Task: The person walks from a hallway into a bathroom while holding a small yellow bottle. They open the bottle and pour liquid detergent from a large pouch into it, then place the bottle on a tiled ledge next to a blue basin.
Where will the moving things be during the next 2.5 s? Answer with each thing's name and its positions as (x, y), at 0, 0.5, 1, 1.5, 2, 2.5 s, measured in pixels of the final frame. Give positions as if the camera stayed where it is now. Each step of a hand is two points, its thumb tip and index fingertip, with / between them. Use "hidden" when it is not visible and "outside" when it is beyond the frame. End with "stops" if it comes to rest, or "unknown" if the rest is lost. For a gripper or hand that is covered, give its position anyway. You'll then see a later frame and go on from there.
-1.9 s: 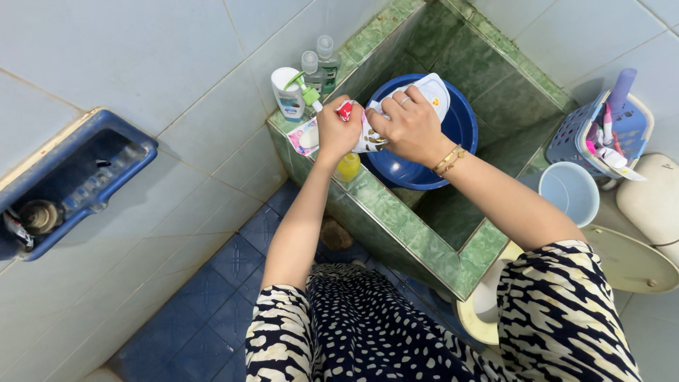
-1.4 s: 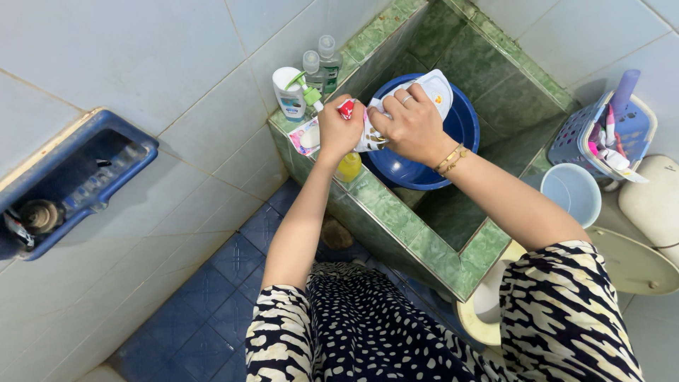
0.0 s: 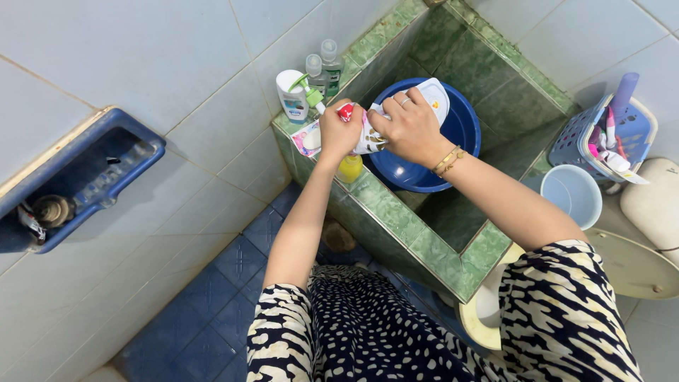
right hand: (379, 127)/(377, 119) (381, 129)/(371, 110) (378, 132)/(367, 105) stops

